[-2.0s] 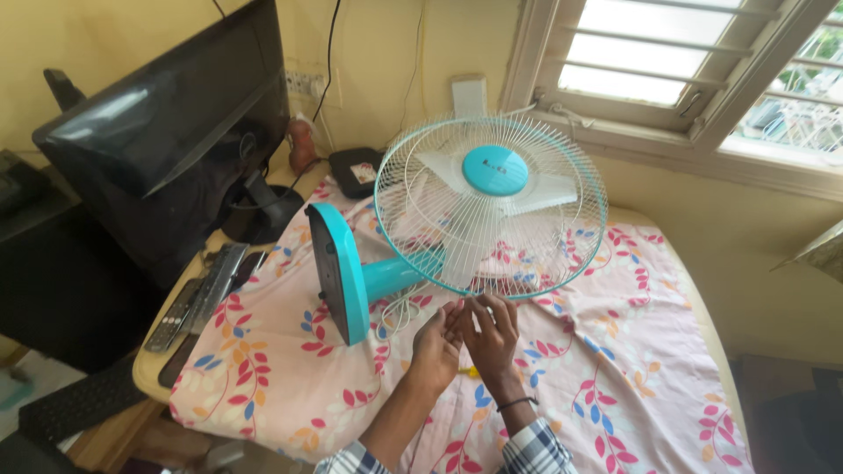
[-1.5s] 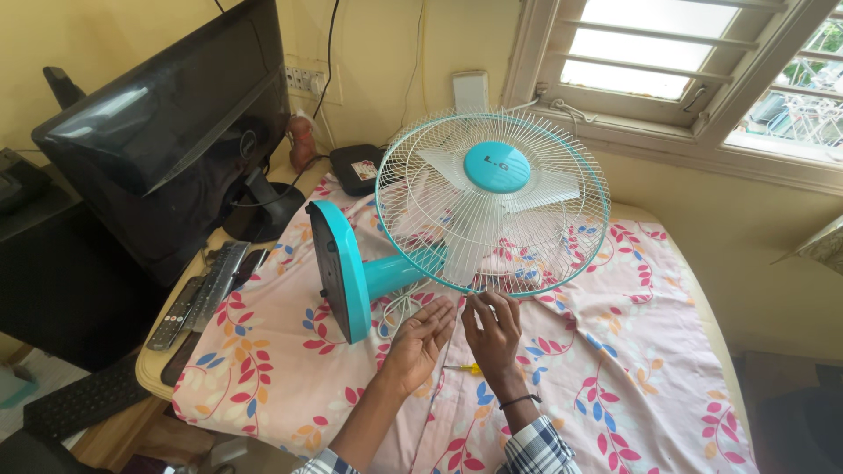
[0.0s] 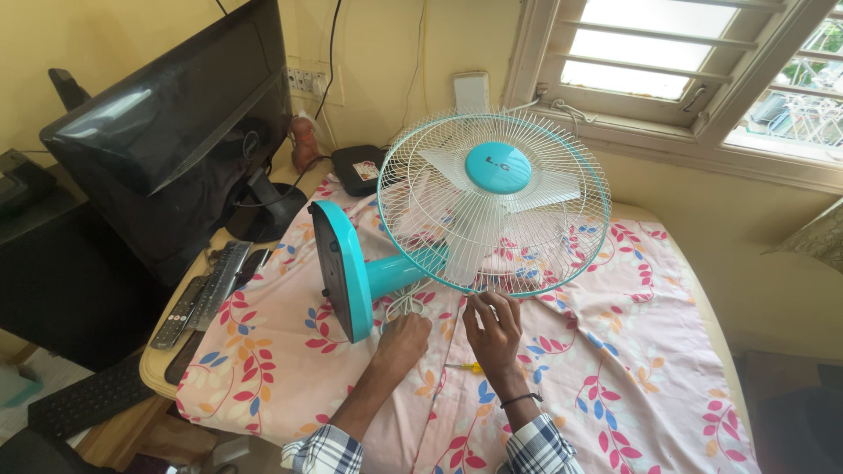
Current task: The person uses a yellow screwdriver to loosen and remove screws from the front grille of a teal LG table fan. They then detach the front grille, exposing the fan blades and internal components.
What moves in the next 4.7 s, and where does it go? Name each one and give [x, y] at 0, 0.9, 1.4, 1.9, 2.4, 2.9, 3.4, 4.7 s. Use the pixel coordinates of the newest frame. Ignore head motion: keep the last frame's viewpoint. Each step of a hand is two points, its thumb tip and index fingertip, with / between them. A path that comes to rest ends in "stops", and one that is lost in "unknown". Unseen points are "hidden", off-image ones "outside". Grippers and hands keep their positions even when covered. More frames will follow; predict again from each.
left hand: [420, 334]/[419, 335] [461, 299]/[462, 292] [462, 299]/[464, 292] [464, 301]/[465, 292] [461, 302]/[458, 288] stops

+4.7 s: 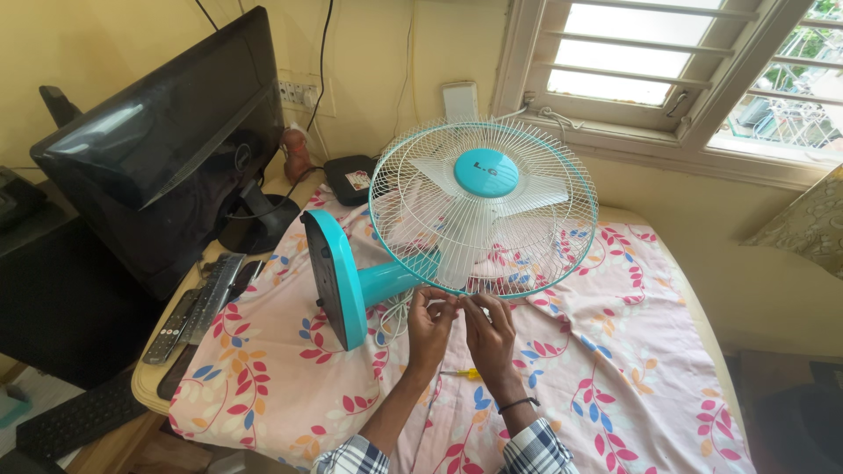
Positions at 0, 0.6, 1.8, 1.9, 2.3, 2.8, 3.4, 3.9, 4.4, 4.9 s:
right hand: [467, 307]/[464, 295] [467, 305]/[464, 294] [465, 306]/[466, 293] [466, 305]/[465, 296] [465, 304]/[464, 296] [466, 303]/[465, 295] [481, 305]/[492, 294] stops

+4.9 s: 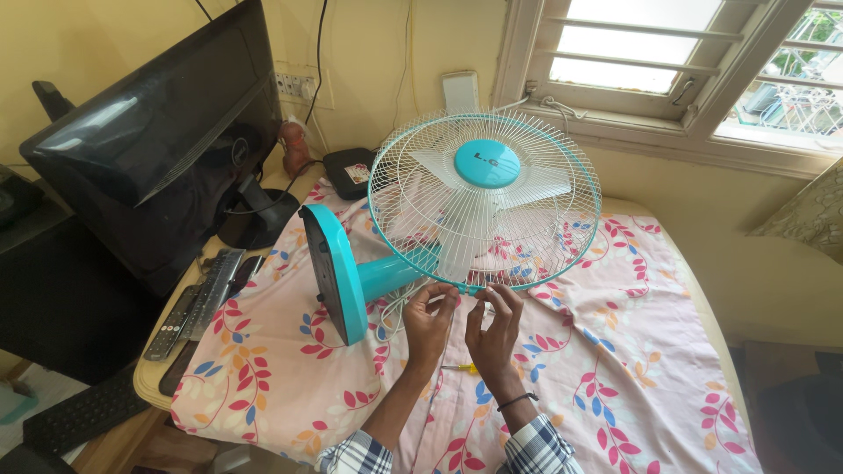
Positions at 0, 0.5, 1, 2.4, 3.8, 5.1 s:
yellow screwdriver: [469, 369] [469, 369] [469, 369] [484, 338] [466, 306] [467, 304]
left hand: [455, 293]/[454, 289] [443, 289]/[439, 290] [423, 284]/[419, 284] [418, 276]/[416, 274] stops
right hand: [480, 301]/[490, 290] [462, 307]/[469, 293] [444, 312]/[445, 287] [496, 358]/[496, 330] [473, 318]/[472, 297] [473, 315]/[475, 296]

